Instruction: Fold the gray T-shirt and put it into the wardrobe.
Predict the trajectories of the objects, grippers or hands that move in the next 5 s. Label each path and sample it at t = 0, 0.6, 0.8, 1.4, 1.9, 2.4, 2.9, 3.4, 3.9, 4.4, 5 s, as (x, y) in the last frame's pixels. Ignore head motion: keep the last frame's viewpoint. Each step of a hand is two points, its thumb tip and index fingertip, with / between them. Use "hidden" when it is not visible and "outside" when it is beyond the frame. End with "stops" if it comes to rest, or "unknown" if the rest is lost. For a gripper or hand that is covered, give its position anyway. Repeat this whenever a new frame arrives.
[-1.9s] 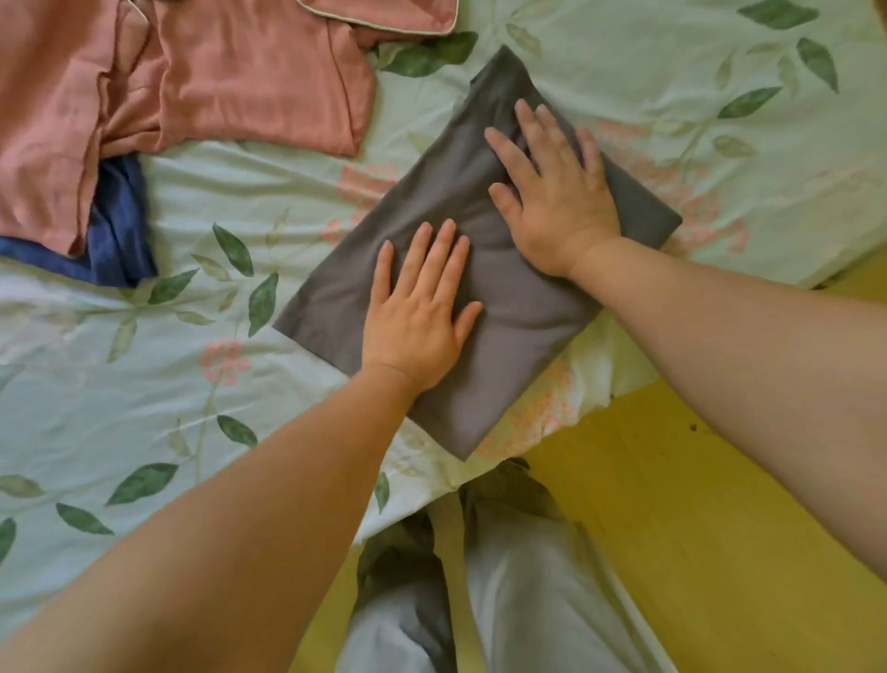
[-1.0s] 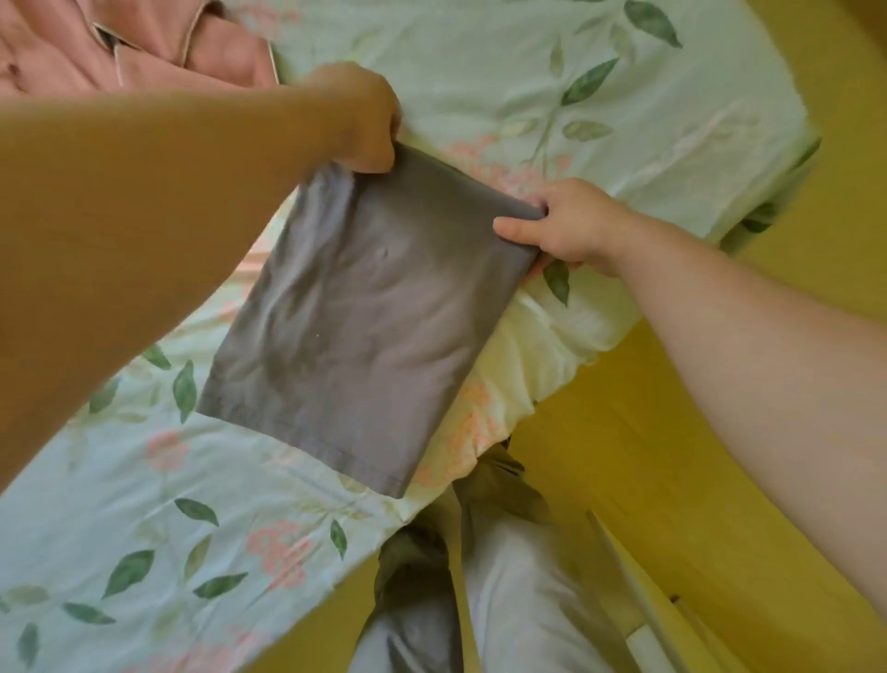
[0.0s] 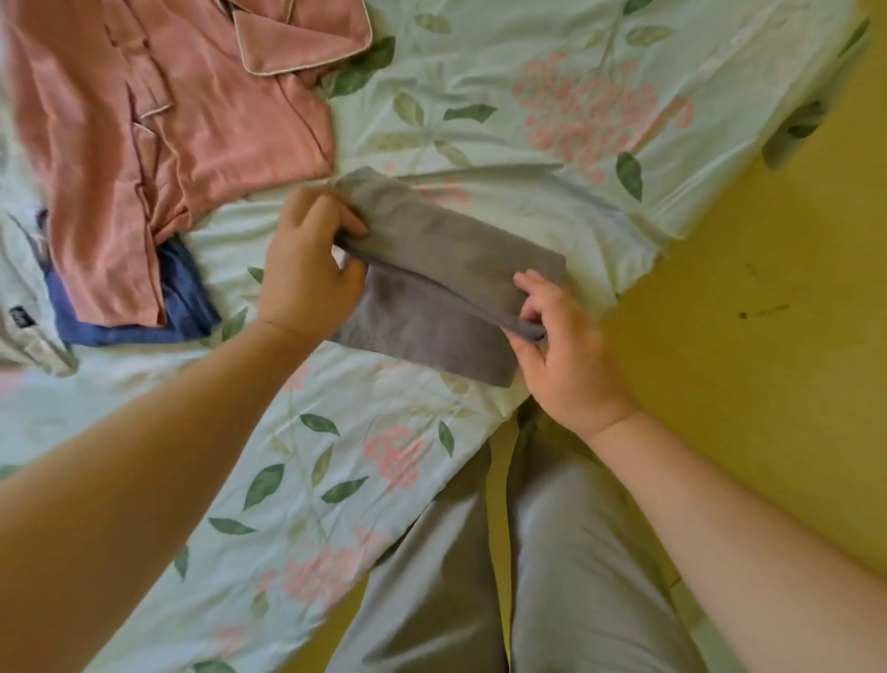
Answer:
gray T-shirt: (443, 278) (434, 300) (434, 296) (487, 372) hidden hidden hidden hidden hidden hidden hidden
left hand: (345, 256)/(354, 237) (341, 269)/(329, 272) (362, 214)/(344, 241) (400, 261)/(388, 288) unknown
right hand: (507, 330)/(522, 315) (499, 345)/(515, 337) (541, 272)/(532, 300) (639, 350)/(607, 377) unknown

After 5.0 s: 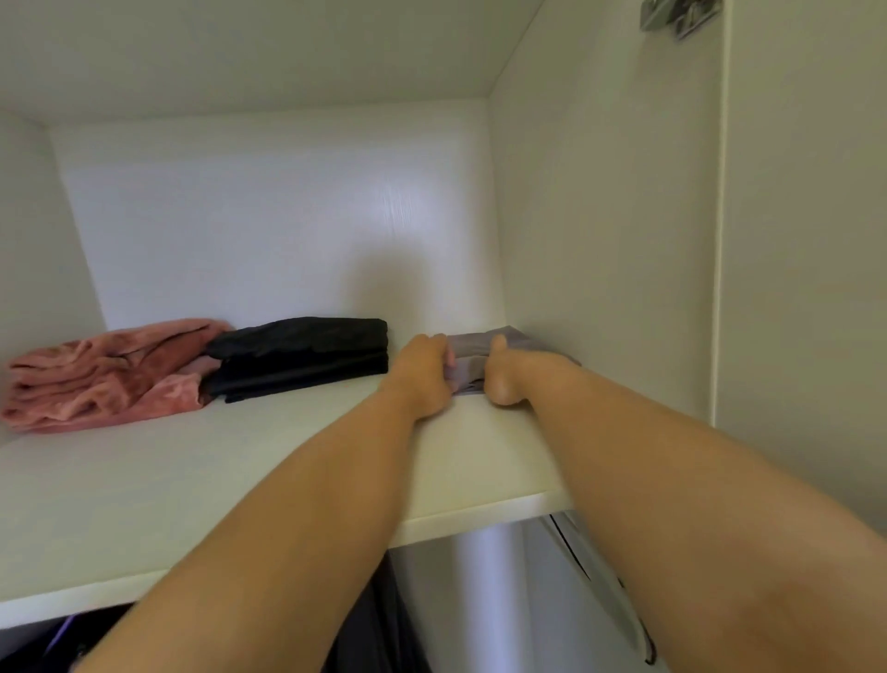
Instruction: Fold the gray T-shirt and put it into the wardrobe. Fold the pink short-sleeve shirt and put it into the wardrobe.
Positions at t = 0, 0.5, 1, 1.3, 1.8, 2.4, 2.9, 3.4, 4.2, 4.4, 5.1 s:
left hand: (452, 381)/(448, 363) (420, 381)/(426, 374) outside unknown
right hand: (492, 388)/(500, 337) (492, 379)/(494, 366) outside unknown

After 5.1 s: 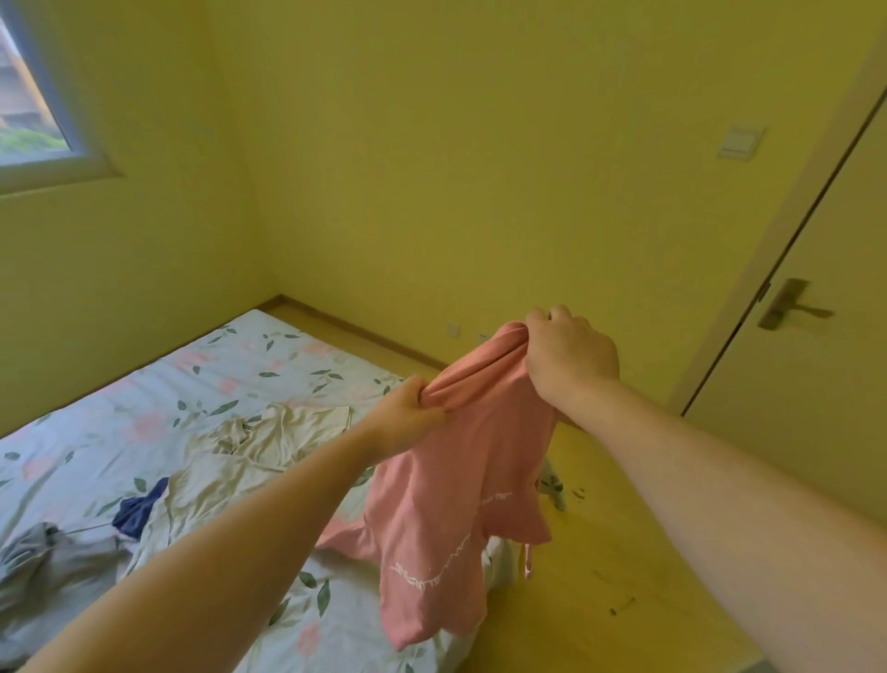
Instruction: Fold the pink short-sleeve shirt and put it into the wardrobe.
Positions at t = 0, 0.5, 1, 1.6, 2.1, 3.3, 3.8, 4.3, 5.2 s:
pink button-up shirt with white piping: (457, 486) (474, 484) (481, 510) (480, 524) (434, 574) (374, 309) (371, 475) (376, 506) (370, 508)
left hand: (447, 415)/(434, 409) (428, 454)/(415, 444) (426, 435)/(407, 426) (324, 541)/(330, 516) (301, 594)/(285, 567) (293, 332)/(299, 323) (261, 575)/(276, 554) (256, 633)/(274, 620) (342, 551)/(338, 544)
right hand: (548, 334)/(537, 328) (544, 311)/(543, 325) (562, 298)/(565, 317) (529, 360)/(548, 386) (558, 537)/(572, 518) (491, 329)/(489, 322) (450, 571)/(439, 560) (450, 659)/(444, 649) (365, 645)/(363, 618)

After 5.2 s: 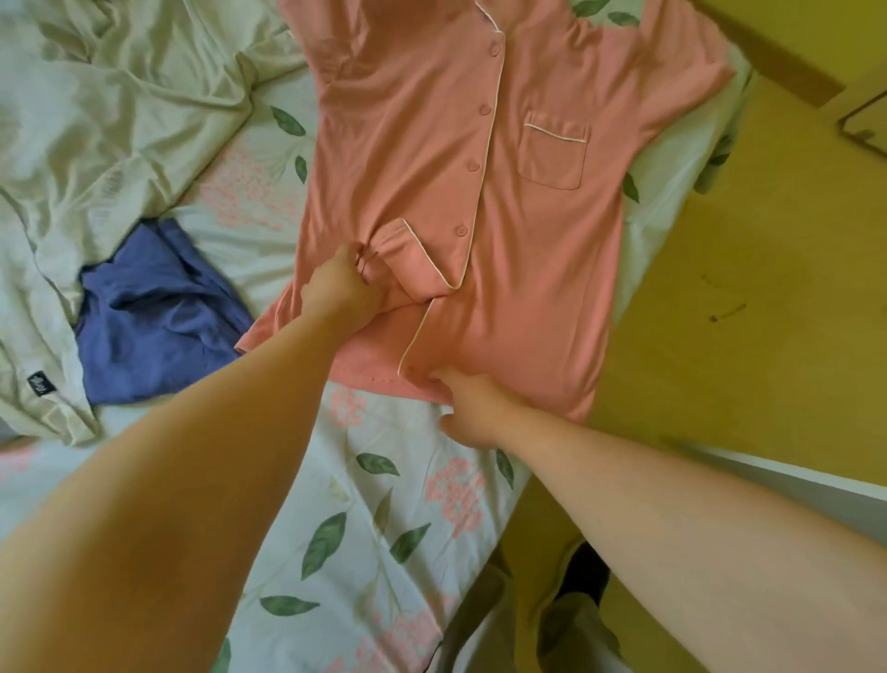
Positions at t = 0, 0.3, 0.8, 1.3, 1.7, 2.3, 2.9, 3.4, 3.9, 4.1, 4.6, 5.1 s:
pink button-up shirt with white piping: (464, 194) (459, 189) (477, 175) (503, 151) (580, 152) (621, 135) (660, 28) (507, 151) (490, 162) (491, 150) (482, 160) (485, 148)
left hand: (378, 270)/(365, 256) (375, 296)/(365, 258) (442, 370)/(443, 356) (580, 165)/(573, 170) (668, 61)/(671, 35) (640, 40)/(624, 48) (659, 59)/(662, 68) (520, 118)/(504, 110) (450, 84)/(421, 108) (431, 80)/(419, 75) (523, 120)/(513, 153) (621, 156)/(627, 169)
right hand: (443, 414)/(430, 370) (454, 381)/(450, 348) (484, 355)/(472, 363) (700, 109)/(702, 98) (745, 32)/(726, 50) (850, 103)/(816, 110) (775, 46)/(754, 68) (574, 56)/(563, 105) (590, 120)/(583, 102) (583, 105)/(587, 86) (650, 69)/(640, 50) (659, 57)/(656, 46)

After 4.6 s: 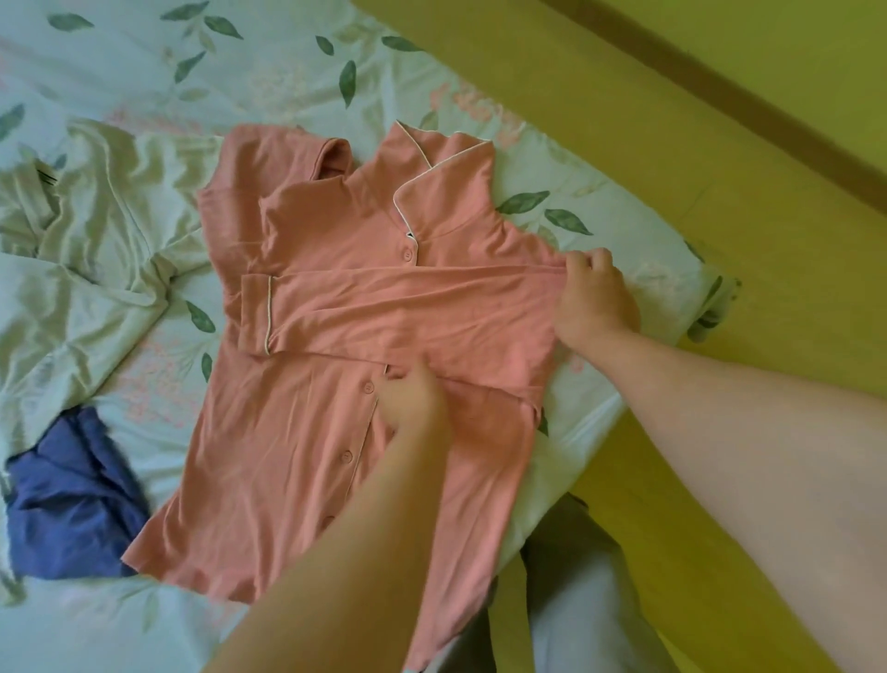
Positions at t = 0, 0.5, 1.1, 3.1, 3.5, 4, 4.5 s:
pink button-up shirt with white piping: (374, 382) (375, 374) (389, 374) (367, 365) (372, 370) (380, 372) (380, 379)
left hand: (416, 350)/(411, 372) (533, 384)/(531, 408) (275, 275)/(268, 273) (266, 257)/(280, 226) (263, 350)/(257, 335) (272, 324)/(266, 302) (255, 335)/(253, 334)
right hand: (573, 295)/(570, 262) (588, 277)/(592, 258) (376, 340)/(381, 326) (334, 330)/(386, 294) (387, 327)/(387, 319) (446, 268)/(443, 267) (524, 343)/(517, 326)

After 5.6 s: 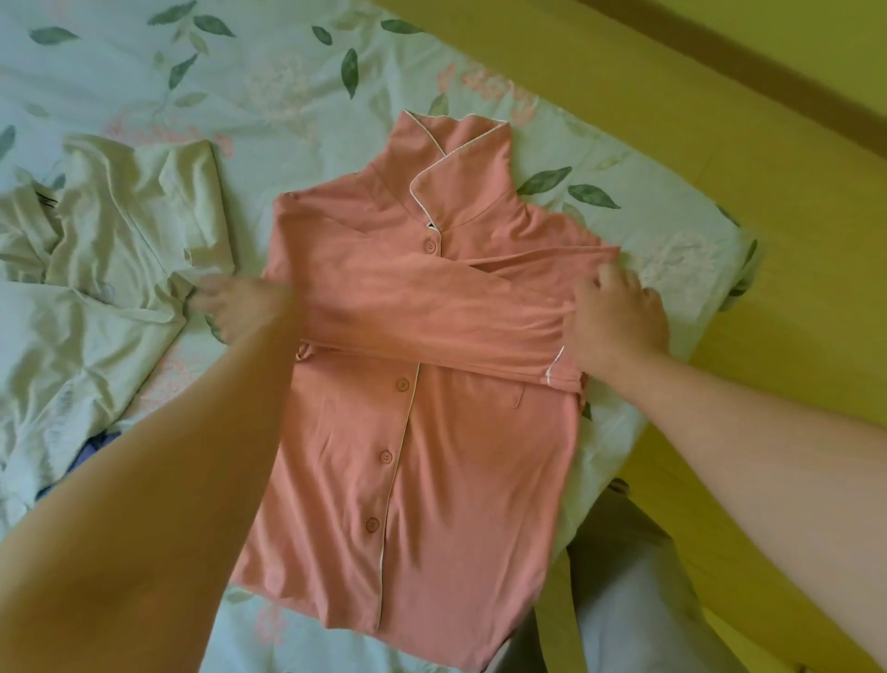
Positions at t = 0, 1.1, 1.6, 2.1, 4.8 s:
pink button-up shirt with white piping: (419, 382) (429, 353) (422, 365) (400, 408) (380, 440)
right hand: (573, 317)/(581, 291) (560, 296)/(585, 264) (508, 231)/(537, 237) (471, 348)/(504, 344) (538, 384)/(537, 364)

